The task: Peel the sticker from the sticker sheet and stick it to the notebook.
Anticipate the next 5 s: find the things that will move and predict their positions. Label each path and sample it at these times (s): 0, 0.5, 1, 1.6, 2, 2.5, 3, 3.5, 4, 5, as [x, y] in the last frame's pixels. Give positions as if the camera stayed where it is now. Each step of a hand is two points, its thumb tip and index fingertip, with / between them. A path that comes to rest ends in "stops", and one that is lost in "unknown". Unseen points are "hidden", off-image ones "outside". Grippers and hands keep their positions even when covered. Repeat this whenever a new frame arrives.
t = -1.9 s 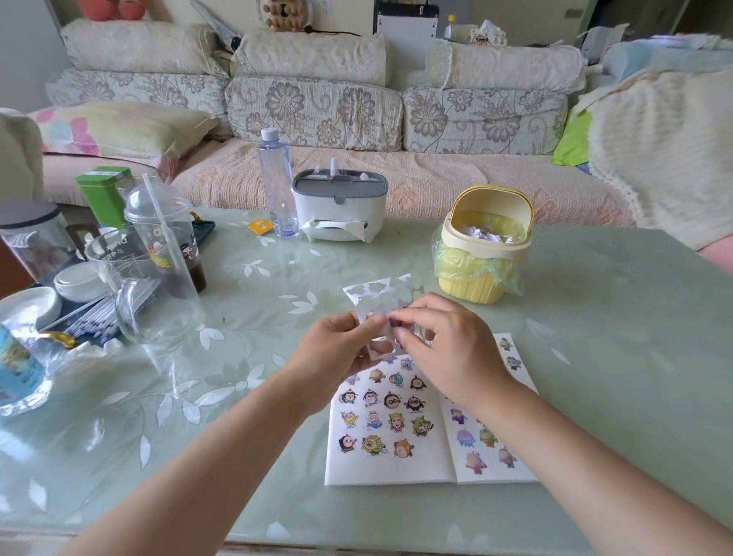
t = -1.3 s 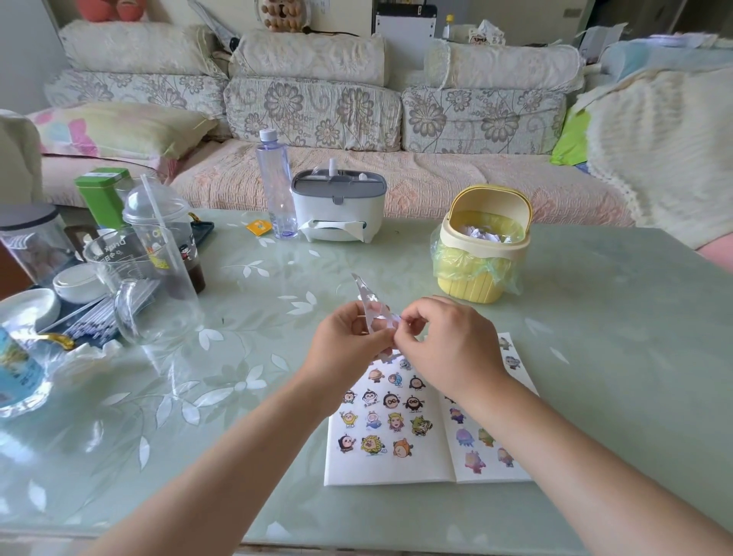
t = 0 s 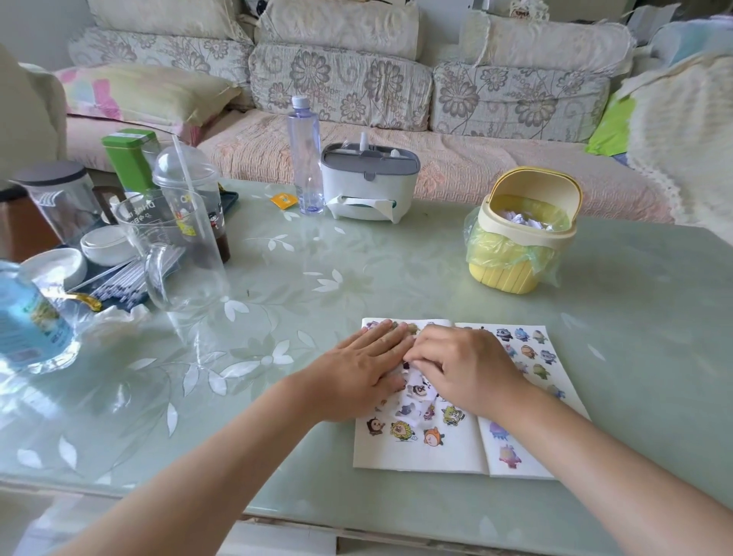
clear sticker sheet: [412, 387] [404, 375] stops
dark-haired princess sticker: hidden hidden [429, 324] [445, 321] [456, 308] [468, 300] [473, 298] [469, 296] [471, 309] [473, 301]
left hand: [402, 373]/[413, 330] [393, 337]/[408, 313] [423, 325]/[426, 334] [436, 313]/[441, 320] [457, 311]/[454, 314] [457, 302]/[465, 310] [466, 294]/[468, 304] [459, 292]/[464, 304] [468, 301]/[465, 315] [467, 295]/[461, 289]
right hand: [412, 361]/[407, 362] [429, 341]/[421, 341] [444, 329]/[431, 313] [451, 309]/[449, 318] [461, 305]/[457, 310] [474, 304]/[473, 307] [477, 291]/[473, 297] [474, 290]/[467, 300] [476, 303]/[473, 314] [479, 295]/[472, 311]

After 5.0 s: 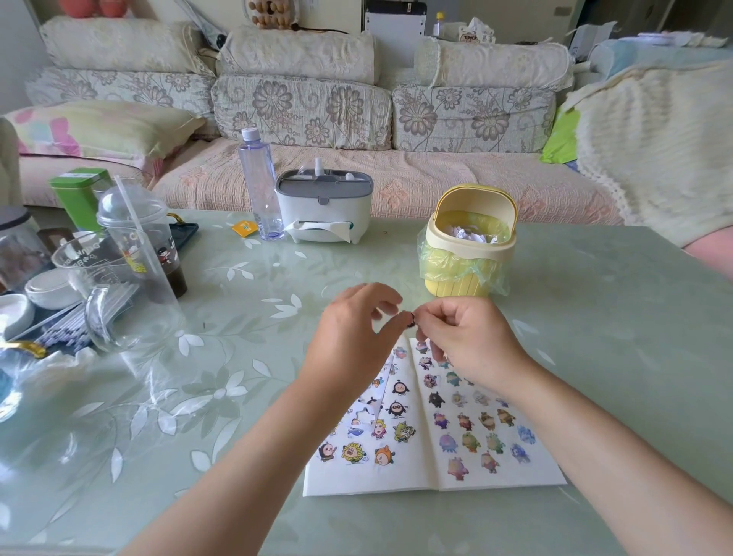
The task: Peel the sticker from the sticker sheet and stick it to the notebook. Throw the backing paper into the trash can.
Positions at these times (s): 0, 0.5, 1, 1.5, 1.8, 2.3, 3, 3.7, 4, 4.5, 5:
dark-haired princess sticker: [412, 319] [409, 308] [406, 310] [410, 304] [413, 299] [420, 289] [385, 284] [368, 331] [349, 336] [329, 368] [331, 454]
small white backing paper: hidden hidden hidden hidden [417, 299] [425, 288] [461, 230] hidden hidden hidden hidden
left hand: [406, 314]/[400, 308] [407, 308]/[405, 318] [400, 313]/[399, 321] [402, 303]/[406, 315] [402, 300]/[415, 308] [420, 289]/[418, 300] [377, 282]/[379, 295] [360, 326]/[366, 346] [338, 347]/[341, 359] [323, 376]/[318, 391] [311, 432]/[334, 416]
right hand: [419, 312]/[412, 329] [417, 304]/[410, 315] [412, 306]/[404, 315] [416, 298]/[408, 306] [422, 294]/[416, 304] [430, 286]/[426, 290] [468, 217]/[464, 209] [374, 329]/[379, 332] [355, 338]/[352, 344] [334, 364]/[336, 373] [327, 449]/[339, 458]

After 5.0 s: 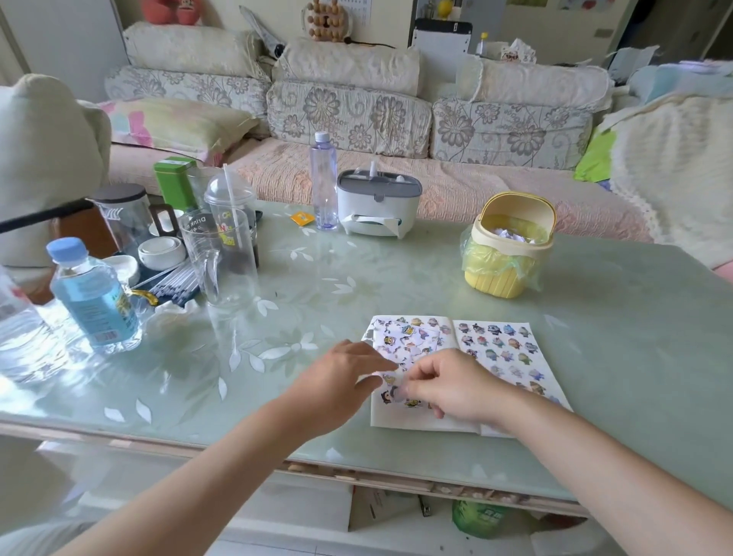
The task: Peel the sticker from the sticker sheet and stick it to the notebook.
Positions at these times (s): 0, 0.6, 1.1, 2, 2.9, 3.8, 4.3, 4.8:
dark-haired princess sticker: [397, 393] [386, 414] stops
left hand: [379, 377]/[397, 368] [377, 392]/[391, 386] [361, 406]/[390, 384] [365, 437]/[379, 408] [372, 439]/[384, 402] [376, 405]/[379, 402] [375, 356]/[389, 332] [382, 326]/[390, 327]
right hand: [395, 389]/[403, 397] [382, 407]/[393, 416] [385, 403]/[389, 389] [410, 445]/[390, 414] [408, 443]/[389, 407] [415, 388]/[405, 379] [395, 377]/[393, 333] [410, 322]/[409, 314]

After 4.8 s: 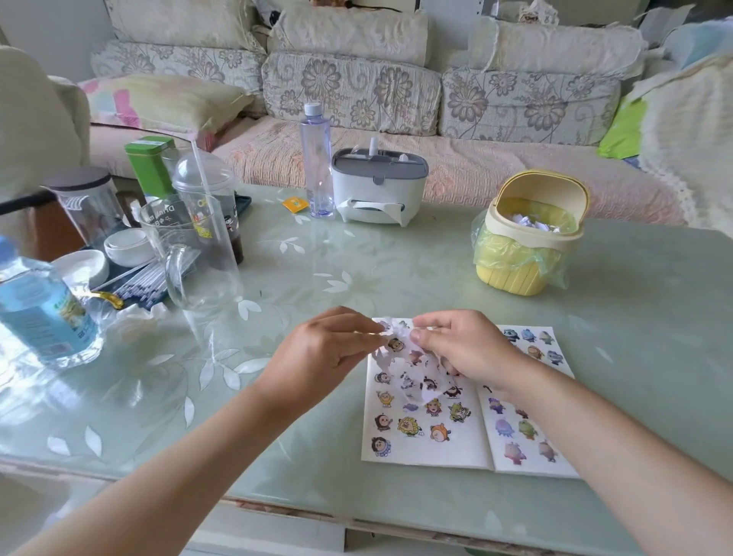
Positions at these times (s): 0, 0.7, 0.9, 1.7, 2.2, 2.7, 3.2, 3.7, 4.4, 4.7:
clear sticker sheet: [410, 360] [405, 320] [394, 314] [402, 310] [406, 309] [412, 304] [400, 321] [399, 362] [412, 366] [412, 366]
small cartoon character sticker: hidden [401, 312] [400, 305] [411, 306] [418, 305] [424, 293] [418, 319] [413, 343] [425, 327] [432, 322]
left hand: [375, 339]/[386, 338] [391, 309]/[387, 320] [400, 306]/[399, 314] [411, 313]/[422, 317] [415, 309]/[425, 317] [414, 306]/[419, 317] [396, 326]/[400, 327] [401, 361]/[413, 333] [402, 316]/[410, 320] [420, 318]/[428, 318]
right hand: [410, 330]/[410, 319] [437, 292]/[438, 278] [409, 319]/[402, 300] [417, 307]/[413, 307] [423, 304]/[419, 313] [430, 293]/[428, 300] [416, 319]/[425, 327] [408, 346]/[408, 346] [432, 329]/[425, 327] [441, 323]/[433, 320]

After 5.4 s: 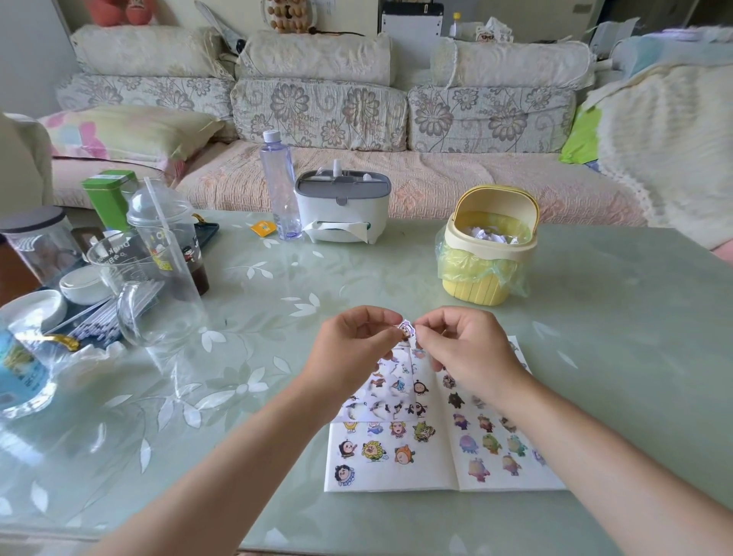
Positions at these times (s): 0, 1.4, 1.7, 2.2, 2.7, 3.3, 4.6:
small cartoon character sticker: [408, 330] [395, 323] [397, 318] [391, 308] [393, 317] [394, 328] [402, 311]
left hand: [399, 331]/[401, 325] [395, 326]/[397, 335] [398, 320]/[397, 330] [390, 310]/[387, 321] [391, 319]/[388, 332] [395, 330]/[388, 341] [397, 317]/[401, 324]
right hand: [416, 329]/[412, 333] [402, 323]/[402, 331] [406, 318]/[405, 325] [400, 310]/[397, 320] [403, 318]/[398, 328] [400, 331]/[399, 340] [410, 319]/[404, 327]

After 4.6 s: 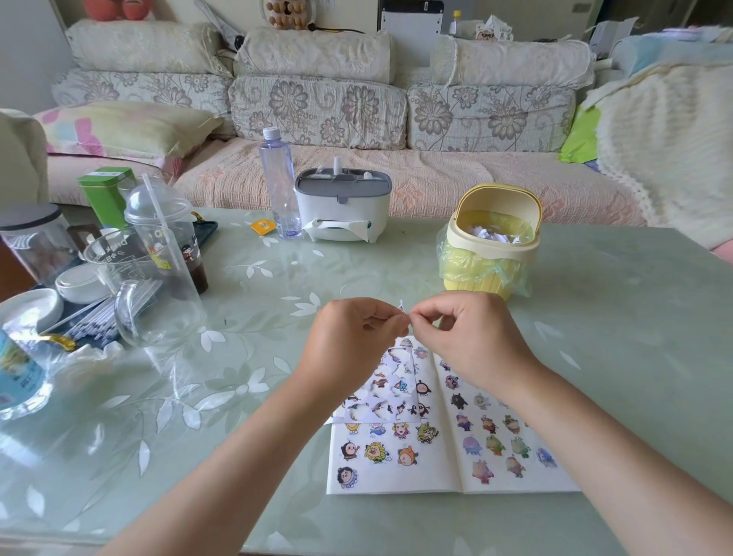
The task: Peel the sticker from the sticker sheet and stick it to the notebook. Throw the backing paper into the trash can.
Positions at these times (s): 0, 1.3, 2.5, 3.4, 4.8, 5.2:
small cartoon character sticker: [405, 312] [426, 307] [405, 292] [412, 339] [400, 432] [381, 485]
left hand: [400, 317]/[405, 324] [423, 307]/[420, 317] [405, 298]/[410, 307] [405, 350]/[408, 361] [362, 413]/[381, 401] [366, 441]/[385, 419]
right hand: [414, 320]/[407, 328] [433, 300]/[426, 308] [426, 307]/[426, 288] [419, 344]/[415, 353] [400, 428]/[404, 438] [373, 474]/[386, 485]

